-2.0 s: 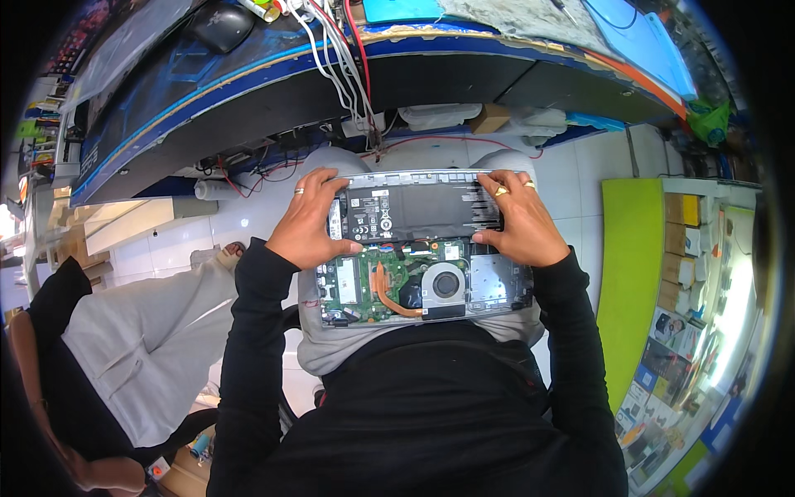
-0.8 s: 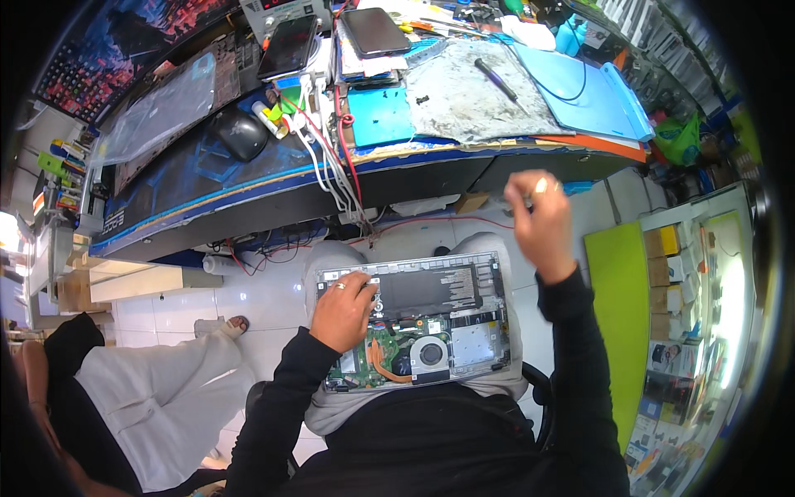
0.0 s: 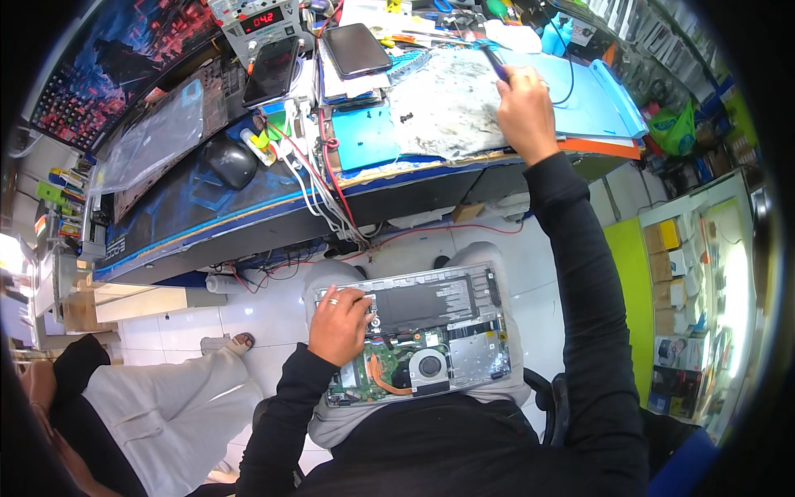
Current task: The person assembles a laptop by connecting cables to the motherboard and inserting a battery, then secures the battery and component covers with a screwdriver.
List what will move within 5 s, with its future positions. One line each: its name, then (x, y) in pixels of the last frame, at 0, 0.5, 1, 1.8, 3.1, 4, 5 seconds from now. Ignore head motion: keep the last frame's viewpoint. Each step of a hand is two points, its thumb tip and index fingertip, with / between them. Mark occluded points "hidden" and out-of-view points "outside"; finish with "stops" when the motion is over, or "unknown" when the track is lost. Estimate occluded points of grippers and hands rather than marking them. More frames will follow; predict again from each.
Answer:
purple and black screwdriver: (496, 63) (564, 248) (558, 269) (396, 107) (526, 276) (507, 304) (494, 300)
left hand: (369, 318)/(369, 302) (351, 165)/(344, 152) (354, 141)/(347, 145) (347, 150)/(351, 143) (315, 215)/(315, 194) (322, 302)/(313, 280) (317, 298)/(315, 281)
right hand: (502, 83)/(506, 70) (553, 249)/(556, 239) (547, 272)/(551, 258) (387, 117)/(410, 73) (519, 284)/(556, 242) (500, 308)/(521, 277) (495, 302)/(497, 273)

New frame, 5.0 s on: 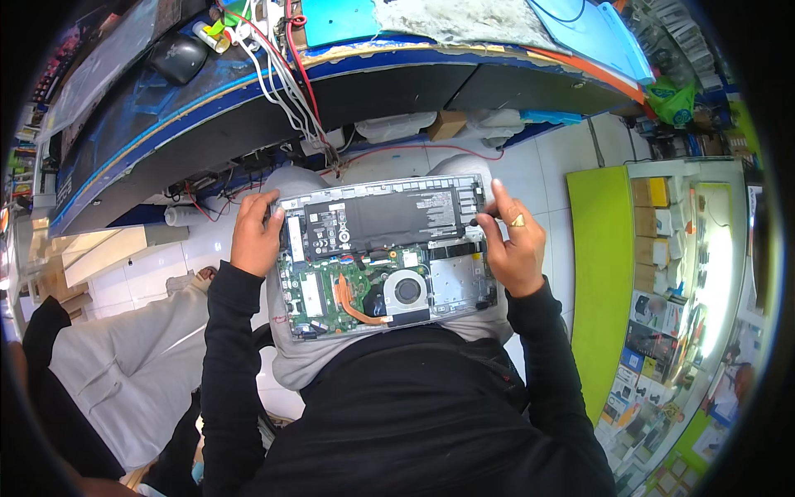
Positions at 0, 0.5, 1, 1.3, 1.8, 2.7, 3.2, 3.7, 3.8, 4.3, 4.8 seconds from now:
silver Acer laptop: (385, 255) (385, 256) (386, 255) (383, 254) (380, 251) (349, 266) (349, 266) (349, 266) (352, 262) (361, 255) (364, 255)
purple and black screwdriver: (488, 214) (487, 216) (486, 219) (492, 206) outside (381, 187) (366, 213) (347, 215) (349, 217) (320, 240) (303, 240)
left hand: (278, 213)/(276, 194) (276, 212)/(276, 193) (279, 212)/(279, 195) (283, 210)/(281, 194) (285, 209)/(282, 193) (331, 242)/(320, 228) (329, 243)/(320, 238) (302, 230)/(293, 216) (289, 225)/(272, 204) (311, 229)/(284, 191) (310, 228)/(284, 191)
right hand: (485, 219)/(491, 184) (480, 221)/(495, 181) (477, 223)/(491, 183) (480, 209)/(497, 168) outside (366, 192)/(396, 134) (349, 222)/(363, 156) (340, 228)/(331, 175) (342, 230)/(338, 175) (319, 248)/(302, 212) (316, 249)/(283, 215)

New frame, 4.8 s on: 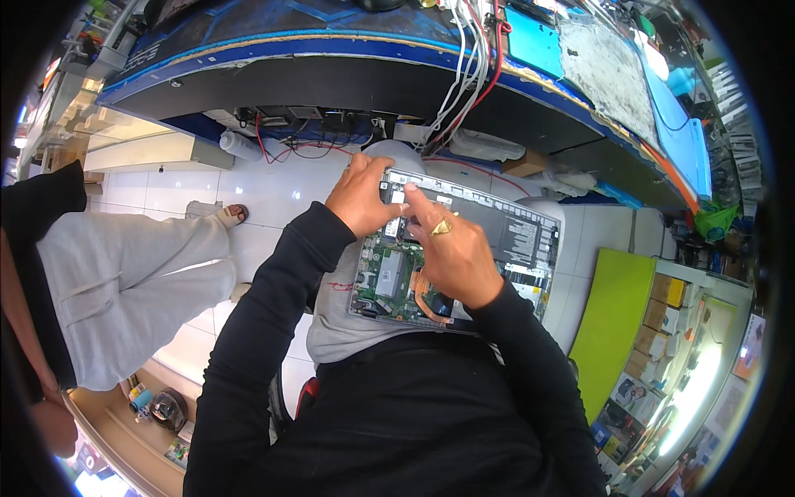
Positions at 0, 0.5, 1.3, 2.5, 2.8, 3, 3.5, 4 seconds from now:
silver Acer laptop: (453, 253) (457, 255) (467, 260) (460, 260) (469, 263) (465, 259) (457, 256) (465, 259)
purple and black screwdriver: (415, 217) (420, 219) hidden (480, 179) (660, 80) hidden hidden hidden
left hand: (401, 208)/(386, 162) (399, 208)/(388, 162) (389, 207)/(379, 163) (388, 205)/(380, 166) (381, 193)/(380, 164) (373, 186)/(373, 163) (352, 183)/(351, 164) (354, 174)/(355, 159)
right hand: (417, 230)/(412, 184) (410, 229)/(411, 189) (399, 229)/(396, 196) (469, 188)/(492, 146) (651, 86)/(650, 72) (650, 87)/(647, 65) (634, 161)/(640, 160) (538, 286)/(549, 269)

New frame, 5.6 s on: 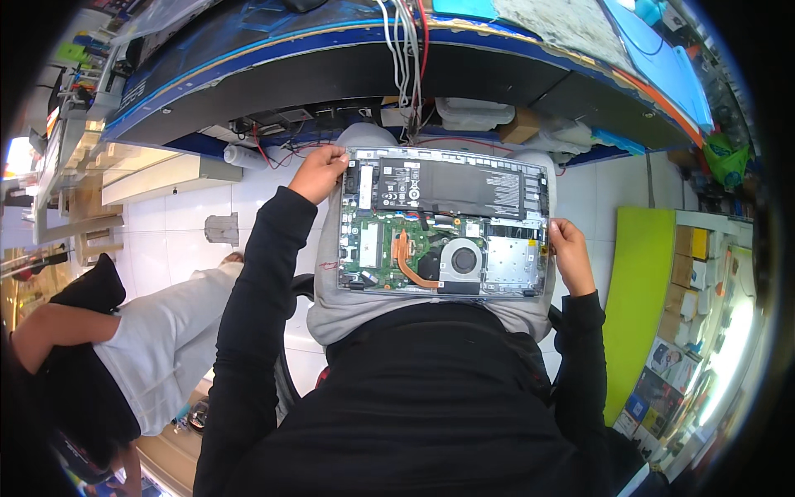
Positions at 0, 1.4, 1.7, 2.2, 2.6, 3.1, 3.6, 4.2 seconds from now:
silver Acer laptop: (446, 222) (451, 239) (455, 240) (450, 239) (455, 247) (449, 257) (459, 245) (453, 246)
left hand: (348, 157)/(351, 156) (270, 180)/(278, 181) (303, 173)/(293, 159) (309, 190)/(291, 144) (296, 234)/(265, 167) (299, 339)/(252, 281) (299, 355)/(262, 297) (295, 358)/(269, 313)
right hand: (551, 222)/(540, 227) (622, 249)/(598, 227) (621, 214)/(596, 215) (593, 207)/(576, 207) (582, 172)/(568, 176) (538, 126)/(530, 133) (570, 144)/(569, 137) (538, 287)/(537, 274)

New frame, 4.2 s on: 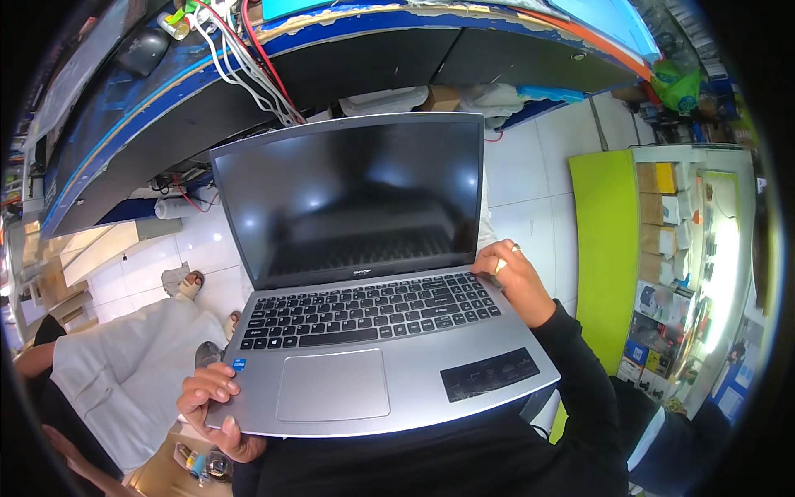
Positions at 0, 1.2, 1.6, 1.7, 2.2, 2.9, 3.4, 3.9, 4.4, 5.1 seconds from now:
silver Acer laptop: (363, 276) (358, 254) (349, 249) (342, 250) (310, 313) (280, 324) (305, 309) (298, 316) (274, 335) (239, 350)
left hand: (234, 426)/(200, 391) (162, 281)/(176, 263) (149, 299)/(199, 268) (147, 299)/(198, 271) (135, 348)/(178, 327) (163, 411)/(194, 385) (174, 419)/(201, 390) (176, 418)/(203, 389) (165, 412)/(182, 387) (134, 387)/(157, 372)
right hand: (484, 284)/(479, 272) (482, 275)/(478, 244) (506, 252)/(497, 244) (505, 248)/(498, 245) (474, 318)/(456, 299) (509, 420)/(432, 396) (491, 170)/(467, 157) (452, 135)/(431, 127) (431, 142)/(407, 129) (366, 140)/(318, 152)

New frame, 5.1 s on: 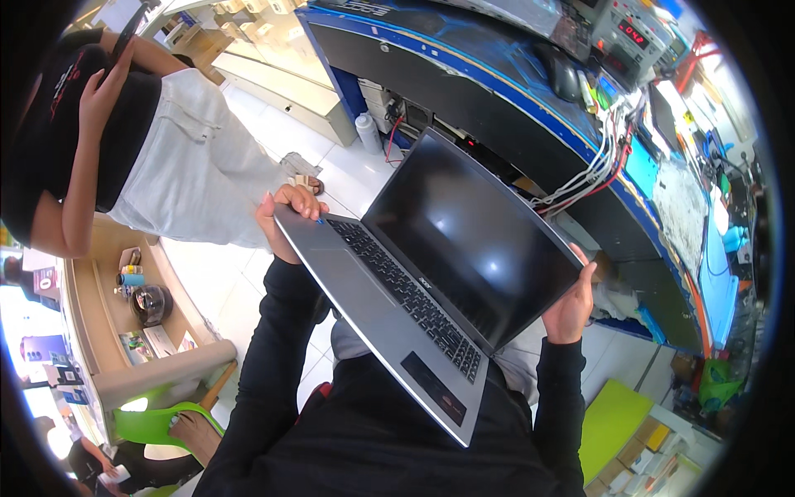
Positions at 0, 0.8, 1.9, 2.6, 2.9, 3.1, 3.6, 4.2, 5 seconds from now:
silver Acer laptop: (424, 285) (439, 264) (372, 278) (366, 288) (373, 269) (355, 291) (353, 298) stops
left hand: (261, 191)/(296, 210) (302, 171)/(332, 196) (228, 241)/(258, 251) (219, 270)/(250, 273) (229, 252)/(259, 263) (217, 286)/(245, 292) (210, 275)/(243, 278) (204, 281)/(236, 282) (205, 283)/(238, 281)
right hand: (596, 264)/(570, 242) (599, 258)/(572, 228) (535, 204)/(497, 190) (531, 200)/(489, 188) (521, 192)/(480, 182) (501, 182)/(461, 175) (505, 190)/(464, 183) stops

